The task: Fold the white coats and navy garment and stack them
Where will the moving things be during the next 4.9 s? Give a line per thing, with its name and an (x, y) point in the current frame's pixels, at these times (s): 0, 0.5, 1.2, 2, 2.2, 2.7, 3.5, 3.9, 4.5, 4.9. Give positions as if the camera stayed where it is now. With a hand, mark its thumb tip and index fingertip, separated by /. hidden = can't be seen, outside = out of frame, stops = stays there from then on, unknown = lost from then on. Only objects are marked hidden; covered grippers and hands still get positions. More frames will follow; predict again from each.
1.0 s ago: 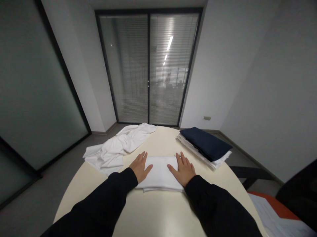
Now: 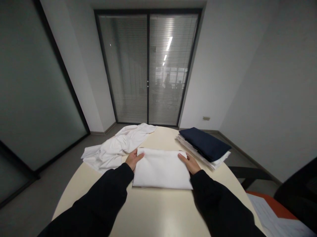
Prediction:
white coat: (162, 169) (161, 166) (163, 163) (162, 162) (162, 162) (172, 147) (203, 137) stops
left hand: (145, 153)/(143, 149) (141, 147)/(143, 148) (145, 150)/(146, 150) (141, 148)/(143, 149) (140, 149)/(141, 150) (144, 153)/(143, 147) (146, 156)/(144, 150) (147, 157)/(145, 151) (146, 158)/(146, 152) (131, 155)/(131, 148)
right hand: (178, 155)/(178, 153) (177, 160)/(174, 153) (179, 155)/(176, 151) (178, 159)/(174, 152) (178, 157)/(175, 151) (187, 148)/(188, 140) (214, 137)/(216, 136) unknown

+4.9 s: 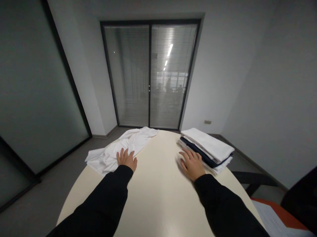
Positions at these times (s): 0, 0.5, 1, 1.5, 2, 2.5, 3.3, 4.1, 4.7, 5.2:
white coat: (120, 148) (127, 155) (137, 159) (141, 163) (146, 172) (149, 173) (159, 179) (155, 182) (150, 182) (150, 183)
left hand: (135, 159)/(135, 152) (150, 167)/(156, 166) (158, 175)/(159, 167) (167, 202)/(162, 187) (164, 194)/(164, 180) (156, 180)/(158, 170) (155, 185)/(153, 171) (123, 164)/(129, 158) (107, 164)/(111, 159) (127, 163)/(128, 157)
right hand: (183, 159)/(180, 153) (179, 165)/(173, 157) (172, 170)/(167, 168) (177, 162)/(175, 161) (175, 163)/(172, 160) (174, 168)/(176, 172) (185, 198)/(177, 168) (194, 187)/(185, 172) (187, 200)/(177, 171) (192, 197)/(183, 180)

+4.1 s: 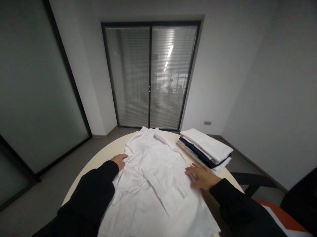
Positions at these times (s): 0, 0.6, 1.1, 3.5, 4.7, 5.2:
white coat: (154, 181) (148, 182) (149, 183) (148, 179) (148, 175) (145, 174)
left hand: (122, 164)/(127, 157) (106, 163)/(110, 158) (126, 163)/(127, 156) (120, 145)/(119, 139) (127, 135)/(128, 135) (123, 136)/(121, 134)
right hand: (192, 187)/(183, 172) (184, 199)/(175, 170) (189, 196)/(181, 179) (179, 165)/(174, 154) (170, 140)/(167, 138) (169, 140)/(168, 136)

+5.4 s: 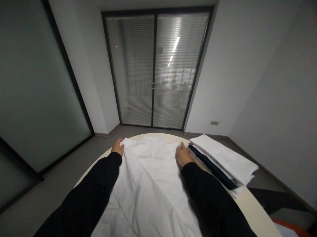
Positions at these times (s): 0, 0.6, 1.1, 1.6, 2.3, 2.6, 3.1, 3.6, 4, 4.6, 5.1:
white coat: (149, 188) (149, 189) (155, 205) (155, 205) (155, 205) (155, 205) (155, 205) (155, 205) (155, 205) (155, 205) (164, 207)
left hand: (123, 145)/(123, 141) (125, 148)/(126, 145) (135, 163)/(135, 153) (138, 175)/(137, 164) (139, 181)/(139, 167) (143, 191)/(143, 173) (145, 192)/(145, 172) (143, 180)/(134, 164) (144, 185)/(139, 170) (133, 173)/(131, 166) (116, 167)/(118, 161)
right hand: (180, 155)/(178, 149) (176, 155)/(175, 148) (168, 178)/(171, 164) (175, 195)/(181, 176) (181, 188)/(184, 173) (185, 192)/(185, 176) (164, 224)/(161, 196) (164, 231)/(162, 197) (168, 222)/(165, 198) outside outside

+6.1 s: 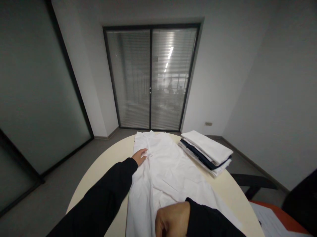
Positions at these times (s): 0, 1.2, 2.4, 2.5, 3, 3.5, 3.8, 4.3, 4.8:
white coat: (166, 180) (163, 180) (165, 182) (164, 182) (158, 184) (155, 184) stops
left hand: (147, 157)/(147, 150) (131, 157)/(133, 152) (149, 183)/(152, 179) (150, 185)/(152, 181) (156, 174)/(157, 161) (155, 162)/(155, 156) (156, 167)/(154, 157) (155, 174)/(156, 160) (155, 178)/(161, 166)
right hand: outside (153, 217)/(164, 233) (195, 170)/(198, 172) (193, 169)/(196, 170) (171, 169)/(168, 163) (173, 197)/(170, 181) (181, 217)/(173, 202) (170, 219)/(159, 209) (170, 204)/(161, 188)

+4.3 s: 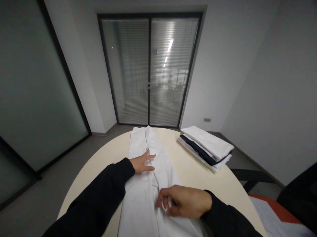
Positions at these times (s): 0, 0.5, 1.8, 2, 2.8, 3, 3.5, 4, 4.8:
white coat: (153, 181) (153, 180) (153, 180) (153, 180) (153, 180) (155, 174) (155, 173) (154, 172) (152, 171)
left hand: (154, 170)/(154, 155) (154, 174)/(160, 162) (154, 172)/(156, 160) (154, 175)/(158, 162) (156, 175)/(161, 165) (156, 175)/(161, 165) (156, 176)/(161, 166) (156, 169)/(160, 157) (142, 152)/(141, 142)
right hand: (170, 219)/(158, 208) (170, 202)/(160, 185) (161, 199)/(156, 174) (163, 173)/(161, 167) (169, 140)/(168, 139) (168, 138)/(167, 136) (168, 130)/(167, 130) unknown

